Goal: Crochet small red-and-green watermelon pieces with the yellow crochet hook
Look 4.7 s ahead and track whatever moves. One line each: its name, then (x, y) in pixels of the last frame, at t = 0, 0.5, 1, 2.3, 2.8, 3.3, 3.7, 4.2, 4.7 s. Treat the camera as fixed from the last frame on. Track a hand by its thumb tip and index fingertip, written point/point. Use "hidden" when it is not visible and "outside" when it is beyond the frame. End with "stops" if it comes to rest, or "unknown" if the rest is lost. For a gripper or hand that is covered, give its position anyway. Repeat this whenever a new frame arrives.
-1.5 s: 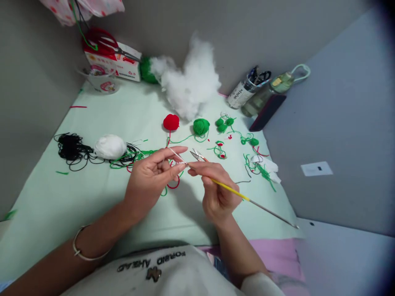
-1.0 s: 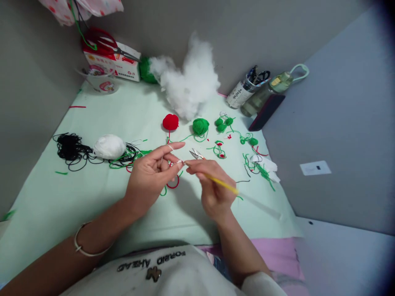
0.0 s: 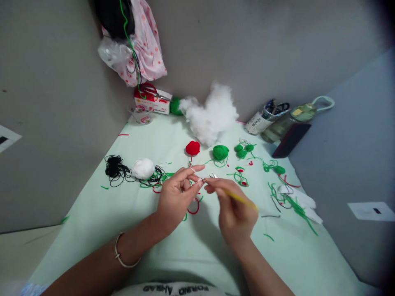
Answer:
yellow crochet hook: (238, 198) (243, 195) (244, 189) (224, 203) (240, 199) (243, 200) (245, 183) stops
left hand: (203, 180)/(204, 168) (204, 174)/(201, 165) (201, 177)/(200, 166) (201, 177)/(195, 163) (206, 178)/(205, 165) (206, 181)/(208, 170) (208, 187)/(211, 175) (210, 184)/(209, 167) (212, 187)/(215, 174)
right hand: (217, 187)/(208, 185) (220, 183)/(213, 182) (222, 182)/(215, 182) (209, 188)/(200, 181) (214, 188)/(208, 183) (217, 188)/(211, 183) (225, 181)/(218, 183) (228, 181)/(220, 183) (225, 182)/(217, 183)

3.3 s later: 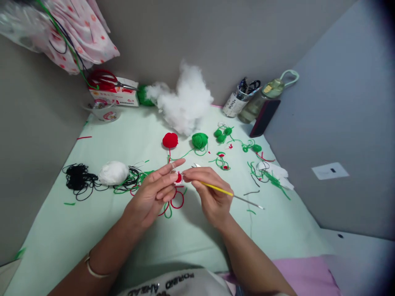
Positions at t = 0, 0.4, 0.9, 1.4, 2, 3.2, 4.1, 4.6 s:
yellow crochet hook: (218, 189) (219, 171) (220, 170) (218, 172) (217, 175) (224, 174) (253, 227) (252, 232)
small red-and-white crochet piece: (178, 177) (182, 182) (180, 182) (182, 184) (183, 181) (211, 193) outside outside
left hand: (181, 175)/(184, 162) (185, 181)/(187, 167) (185, 178)/(185, 160) (188, 181)/(192, 165) (188, 181)/(184, 164) (190, 208)/(195, 196) (165, 202)/(164, 206) (147, 214)/(148, 221)
right hand: (193, 181)/(184, 178) (200, 173)/(193, 176) (203, 171)/(195, 175) (199, 174)/(193, 176) (197, 174)/(191, 175) (218, 177)/(211, 179) outside outside

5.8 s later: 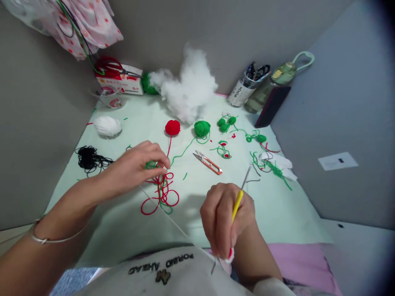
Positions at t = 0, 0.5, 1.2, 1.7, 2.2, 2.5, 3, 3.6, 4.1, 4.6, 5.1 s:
yellow crochet hook: (237, 205) (236, 205) (235, 207) (231, 203) (232, 204) (231, 206) (231, 206) (221, 179) (201, 161) stops
small red-and-white crochet piece: (230, 255) (229, 254) (230, 255) (226, 249) (226, 250) (226, 252) (226, 250) (214, 216) (184, 180) (187, 184) (184, 181)
loose red yarn: (161, 189) (161, 189) (157, 146) (156, 140) (129, 135) stops
loose green yarn: (154, 165) (158, 163) (165, 155) (165, 155) (165, 155) (165, 155) (168, 150) (173, 141) (174, 158) (143, 152) (140, 152)
left hand: (166, 169)/(167, 171) (160, 166)/(164, 164) (156, 132)/(158, 134) (155, 125)/(152, 127) (164, 121)/(163, 125) (164, 113)/(161, 115) unknown
right hand: (235, 253)/(231, 263) (232, 255)/(229, 263) (229, 257)/(228, 262) (224, 251)/(225, 259) (224, 253)/(224, 257) (224, 254)/(224, 259) (225, 254)/(228, 255) (210, 201)/(202, 204) (183, 169)/(182, 173) (186, 167)/(182, 172) (186, 166)/(182, 163)

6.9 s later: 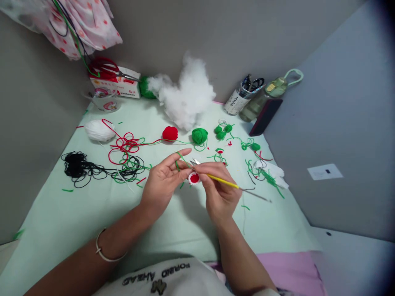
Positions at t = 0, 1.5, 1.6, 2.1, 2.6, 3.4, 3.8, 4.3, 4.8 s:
yellow crochet hook: (223, 182) (202, 200) (217, 187) (222, 167) (231, 168) (233, 182) (229, 176) (230, 175) (230, 179)
small red-and-white crochet piece: (194, 178) hidden (186, 176) (190, 175) (186, 177) (186, 174) (187, 175) (183, 177) (183, 173)
left hand: (195, 167)/(191, 150) (191, 170)/(193, 157) (189, 168)/(193, 159) (191, 173)/(191, 155) (188, 173)/(190, 159) (187, 174)/(186, 164) (184, 168)/(186, 160) (180, 164)/(189, 157) (184, 172)/(184, 154)
right hand: (202, 174)/(195, 170) (196, 178)/(185, 171) (202, 175)/(192, 170) (209, 166)/(202, 165) (216, 167)/(205, 170) (208, 178)/(198, 177) (209, 172)/(200, 172) stops

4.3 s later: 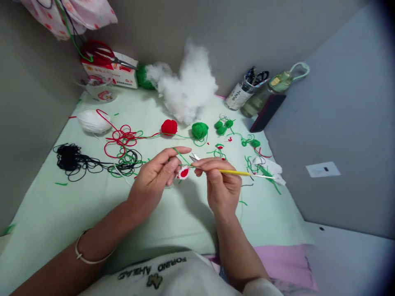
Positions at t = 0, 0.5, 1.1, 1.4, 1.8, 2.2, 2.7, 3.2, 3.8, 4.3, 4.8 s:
yellow crochet hook: (232, 172) (232, 176) (235, 171) (234, 168) (231, 177) (223, 190) (221, 174) (218, 172) (223, 181) (206, 205) (230, 171)
left hand: (180, 159)/(189, 151) (184, 167)/(184, 148) (185, 164)/(184, 151) (184, 164)/(185, 151) (186, 165)/(183, 152) (188, 168)/(187, 152) (178, 154)/(188, 150) (177, 160)/(185, 150) (178, 157)/(182, 148) (186, 171)/(185, 144) (183, 169)/(186, 150)
right hand: (212, 168)/(202, 169) (210, 170)/(199, 169) (215, 165)/(203, 164) (216, 164)/(205, 165) (208, 171)/(196, 171) (198, 177)/(189, 175) (199, 169)/(190, 173) (198, 170)/(188, 175) (201, 172)/(191, 172) (189, 183)/(180, 176) (211, 171)/(202, 170)

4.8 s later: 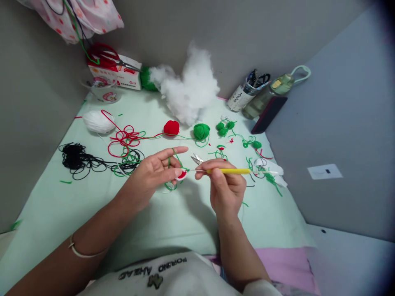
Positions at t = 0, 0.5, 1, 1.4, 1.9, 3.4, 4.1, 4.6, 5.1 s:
yellow crochet hook: (232, 171) (216, 188) (221, 172) (227, 163) (235, 175) (234, 172) (232, 179) (228, 175) (224, 167)
small red-and-white crochet piece: (181, 174) (188, 173) (189, 172) (187, 173) (184, 173) (184, 171) (183, 170) (183, 169) (185, 172)
right hand: (213, 170)/(204, 169) (196, 174)/(188, 168) (203, 168)/(196, 167) (215, 163)/(205, 165) (212, 171)/(202, 171) (214, 169)/(204, 169) (207, 173)/(198, 173) (206, 170)/(197, 171) (204, 168)/(196, 170)

